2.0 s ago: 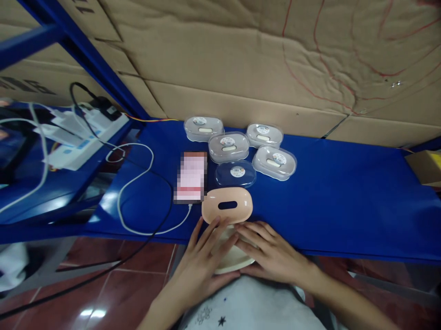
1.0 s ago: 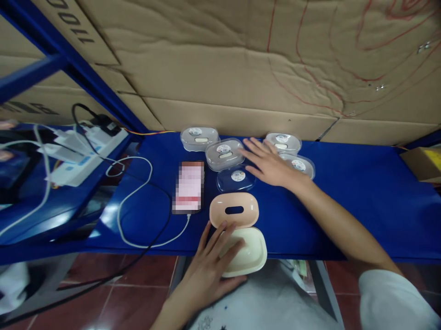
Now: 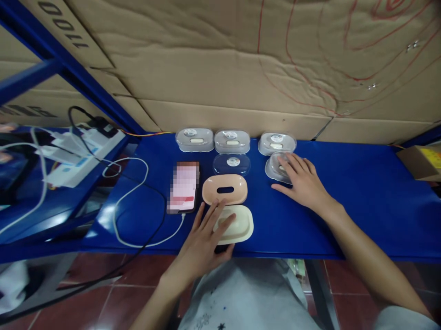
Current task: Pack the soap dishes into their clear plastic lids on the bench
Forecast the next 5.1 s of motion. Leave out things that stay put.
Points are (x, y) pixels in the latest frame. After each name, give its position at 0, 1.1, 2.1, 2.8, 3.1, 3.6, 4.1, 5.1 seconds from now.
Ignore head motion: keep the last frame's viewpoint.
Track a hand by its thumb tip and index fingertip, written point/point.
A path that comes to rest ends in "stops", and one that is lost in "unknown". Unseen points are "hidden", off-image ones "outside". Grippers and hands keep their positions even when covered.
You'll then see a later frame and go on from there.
cream soap dish base: (229, 225) (229, 225) (229, 225) (229, 225) (229, 225) (229, 225) (229, 225) (193, 247)
clear plastic lid with sticker: (284, 167) (295, 172) (274, 167) stops
gray slotted soap tray: (283, 170) (280, 217) (274, 223) (284, 196) (277, 192) stops
cream soap dish base: hidden (280, 218) (274, 222) (271, 233) (275, 238) (274, 232) (276, 229) (276, 229)
left hand: (227, 239)/(236, 217) (279, 241)/(256, 194) (279, 260)/(252, 193) (281, 267)/(256, 211) (277, 268)/(266, 220) (274, 261)/(261, 219) (221, 253)/(224, 234) (164, 245)/(207, 221)
right hand: (273, 183)/(276, 157) (294, 195)/(287, 160) (283, 260)/(271, 205) (286, 215)/(283, 185) (277, 210)/(272, 182) (286, 259)/(274, 236) (258, 262)/(248, 247) (220, 255)/(212, 233)

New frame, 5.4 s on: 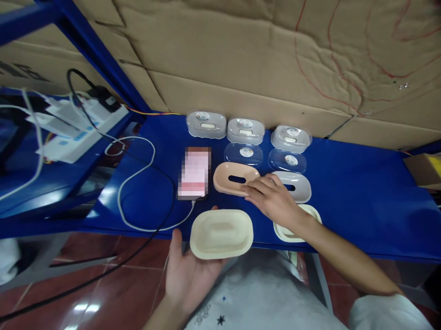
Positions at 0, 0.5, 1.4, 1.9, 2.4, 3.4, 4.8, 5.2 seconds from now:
peach slotted soap tray: (236, 179) (237, 217) (240, 217) (238, 217) (238, 220) (243, 219) (236, 166) (237, 165)
cream soap dish base: (221, 234) (237, 218) (240, 217) (238, 216) (239, 220) (244, 219) (236, 167) (237, 167)
clear plastic lid with sticker: (243, 154) (243, 154) (241, 162) (239, 213) (240, 217) (244, 218) (236, 163) (238, 163)
left hand: (177, 233)/(213, 214) (194, 209)/(232, 202) (218, 211)/(228, 195) (206, 210)/(231, 198) (215, 212)/(230, 204) (218, 205)/(241, 199) (224, 202)/(240, 193) (232, 206)/(247, 197)
right hand: (249, 196)/(241, 189) (257, 241)/(247, 234) (244, 178)/(239, 152) (249, 243)/(234, 206) (246, 216)/(228, 196) (247, 250)/(234, 200) (245, 182)/(238, 147) (292, 246)/(285, 223)

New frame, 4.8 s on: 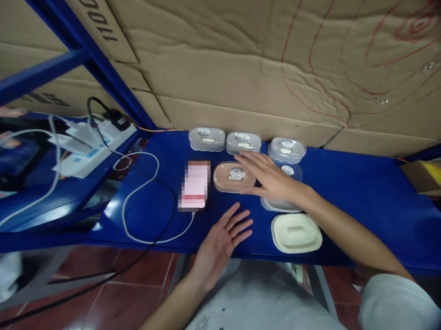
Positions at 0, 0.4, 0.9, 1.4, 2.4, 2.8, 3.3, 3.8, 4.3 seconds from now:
clear plastic lid with sticker: (286, 171) (286, 171) (286, 171) (286, 171) (284, 180) (275, 216) (259, 227) (263, 216) (276, 180)
gray slotted soap tray: (282, 199) (282, 199) (282, 199) (266, 220) (257, 226) (261, 225) (258, 227) (260, 219) (276, 183)
cream soap dish base: (296, 233) (295, 231) (265, 238) (258, 232) (258, 225) (263, 223) (259, 225) (260, 217) (278, 184)
left hand: (223, 213)/(239, 203) (230, 216)/(245, 207) (235, 228)/(255, 226) (232, 219)/(251, 218) (240, 226)/(247, 208) (238, 218)/(253, 216) (240, 224)/(251, 217) (241, 215)/(255, 208) (252, 211)/(253, 185)
right hand: (243, 193)/(235, 160) (292, 257)/(283, 233) (272, 257)/(264, 227) (276, 241)/(270, 230) (280, 195)/(282, 172) (276, 240)/(269, 200) (261, 252)/(255, 214) (264, 240)/(256, 204) (277, 198)/(276, 170)

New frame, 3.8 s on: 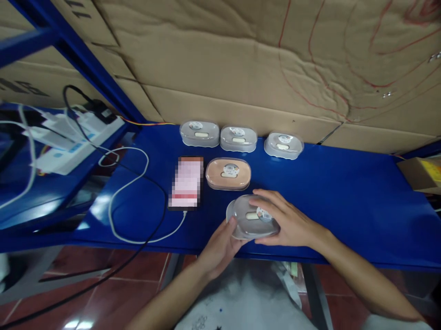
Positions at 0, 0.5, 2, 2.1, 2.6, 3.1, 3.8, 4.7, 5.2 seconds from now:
peach slotted soap tray: (228, 174) (227, 171) (262, 158) stops
cream soap dish base: (228, 175) (227, 172) hidden hidden (262, 160) stops
clear plastic lid with sticker: (229, 172) (228, 168) (263, 156) stops
clear plastic lid with sticker: (256, 215) (272, 178) (280, 191) (280, 189) (285, 185) (287, 185) (292, 182) (281, 187) (282, 184)
gray slotted soap tray: (253, 218) (271, 181) (278, 194) (278, 191) (283, 188) (286, 187) (290, 183) (280, 190) (281, 188)
cream soap dish base: (253, 217) (272, 182) (279, 194) (278, 190) hidden hidden (290, 186) (280, 191) (280, 188)
clear plastic lid with sticker: (239, 137) (239, 137) (239, 137) (239, 137) (229, 151) (224, 163) (239, 178) (235, 181) (238, 203)
gray slotted soap tray: (238, 139) (238, 139) (238, 139) (239, 140) (229, 154) (224, 166) (238, 181) (235, 183) (238, 205)
cream soap dish base: (238, 140) (238, 140) (238, 140) hidden hidden hidden (241, 185) (236, 187) (235, 204)
left hand: (234, 214)/(249, 207) (245, 210)/(246, 183) (272, 165)/(286, 156) (267, 153)/(271, 138) (241, 173)/(238, 155) (236, 192)/(235, 173) (240, 199)/(243, 190) (230, 199)/(235, 187) (230, 222)/(240, 194)
right hand: (257, 239)/(249, 202) (272, 196)/(271, 167) (284, 210)/(279, 190) (279, 204)/(276, 181) (272, 196)/(271, 171) (271, 197)/(268, 175) (279, 187)/(286, 163) (270, 194)/(272, 172) (239, 228)/(233, 204)

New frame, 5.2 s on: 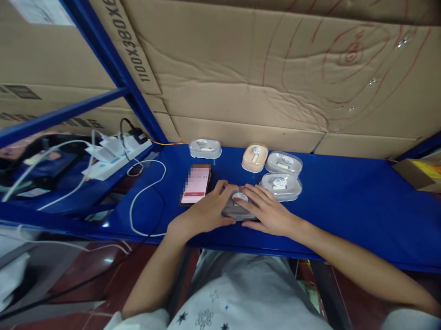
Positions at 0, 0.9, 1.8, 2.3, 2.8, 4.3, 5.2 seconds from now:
peach slotted soap tray: (255, 159) (255, 159) (249, 157) (246, 155) (242, 156) (238, 153) (238, 153)
clear plastic lid with sticker: (255, 157) (255, 157) (250, 156) (247, 152) (243, 153) (238, 151) (238, 151)
cream soap dish base: (280, 188) (280, 188) (280, 188) (280, 188) (280, 188) (280, 188) (272, 179)
clear plastic lid with sticker: (240, 202) (230, 180) (229, 174) stops
gray slotted soap tray: (240, 205) (235, 229) (237, 228) (237, 228) (238, 228) (235, 219) (232, 193)
cream soap dish base: (237, 200) (234, 229) (237, 227) (237, 227) (237, 228) (232, 234) (227, 229)
gray soap dish with clear lid: (284, 164) (284, 164) (284, 164) (286, 161) (274, 155) stops
left hand: (233, 218)/(241, 190) (225, 252)/(224, 202) (227, 250)/(230, 208) (225, 246)/(229, 208) (227, 249)/(229, 208) (229, 253)/(220, 200) (217, 246)/(225, 226)
right hand: (242, 223)/(235, 199) (234, 191)/(231, 177) (246, 153)/(238, 154) (275, 154)/(272, 150) (250, 160)/(243, 151) (242, 243)/(232, 218) (254, 186)/(247, 168)

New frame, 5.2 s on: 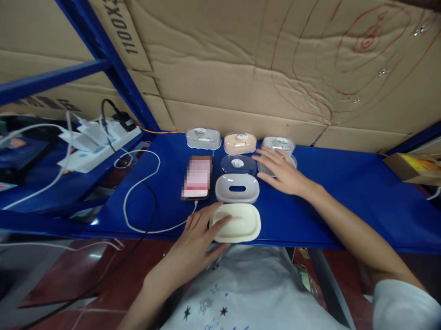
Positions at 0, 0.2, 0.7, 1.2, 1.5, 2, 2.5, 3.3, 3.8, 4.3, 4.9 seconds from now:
clear plastic lid with sticker: (278, 163) (278, 166) (279, 187) (278, 170) (275, 165) stops
gray slotted soap tray: (278, 166) (277, 169) (279, 192) (254, 216) (251, 213) (280, 189) (280, 186) stops
cream soap dish base: (277, 169) (277, 169) (278, 193) (255, 217) (251, 214) (260, 220) (280, 232) (285, 218) stops
gray slotted soap tray: (237, 189) (237, 189) (237, 189) (237, 189) (237, 189) (237, 189) (237, 189) (237, 189) (237, 189) (237, 189) (233, 215)
cream soap dish base: (235, 223) (238, 219) (238, 219) (238, 219) (238, 219) (238, 219) (238, 219) (236, 219) (238, 224) (239, 235) (234, 229)
left hand: (224, 240)/(232, 219) (225, 235)/(235, 214) (260, 244)/(239, 188) (249, 244)/(233, 191) (250, 242)/(233, 191) (256, 254)/(239, 192) (286, 271)/(284, 215) (234, 244)/(235, 212) (230, 244)/(229, 218) (226, 234)/(232, 221) (206, 214)/(228, 212)
right hand: (259, 178)/(252, 160) (274, 181)/(269, 157) (279, 215)/(271, 173) (275, 181)/(271, 161) (272, 200)/(266, 164) (289, 212)/(272, 178) (286, 210)/(272, 177) (289, 235)/(270, 210) (253, 244)/(245, 237) (248, 219)/(236, 210) (245, 235)/(235, 225)

